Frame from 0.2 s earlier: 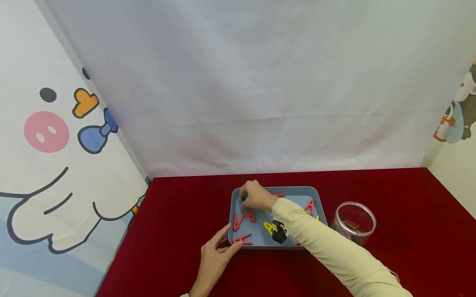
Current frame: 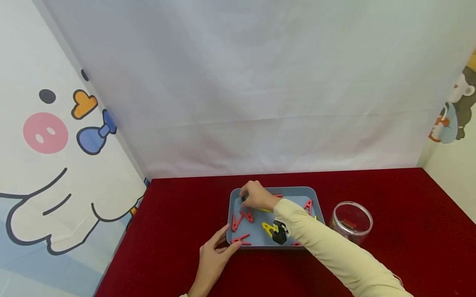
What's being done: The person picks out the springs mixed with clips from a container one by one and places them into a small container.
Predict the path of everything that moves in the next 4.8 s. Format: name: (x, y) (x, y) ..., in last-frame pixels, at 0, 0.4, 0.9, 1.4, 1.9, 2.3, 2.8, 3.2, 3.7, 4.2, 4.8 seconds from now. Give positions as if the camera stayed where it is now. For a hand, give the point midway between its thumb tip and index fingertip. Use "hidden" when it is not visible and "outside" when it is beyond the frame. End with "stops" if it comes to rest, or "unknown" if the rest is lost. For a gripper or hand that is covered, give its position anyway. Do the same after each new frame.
dark green spring: (243, 199) (246, 200) (249, 200) (251, 203) (252, 205) (256, 208) (260, 211) (263, 215) (270, 218) (275, 219) (283, 222)
right hand: (237, 198) (240, 199) (243, 199) (245, 202) (246, 204) (250, 207) (255, 209) (257, 213) (263, 215) (268, 217) (276, 218)

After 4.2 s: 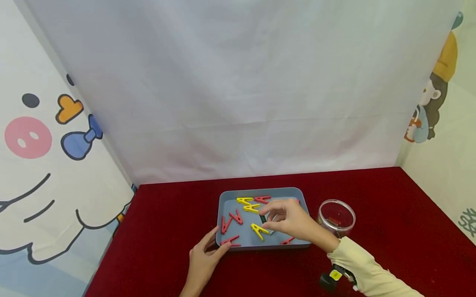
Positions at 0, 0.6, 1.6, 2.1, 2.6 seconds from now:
dark green spring: (263, 219) (271, 221) (292, 210) (303, 209) (310, 209)
right hand: (257, 217) (264, 218) (286, 209) (295, 206) (302, 207)

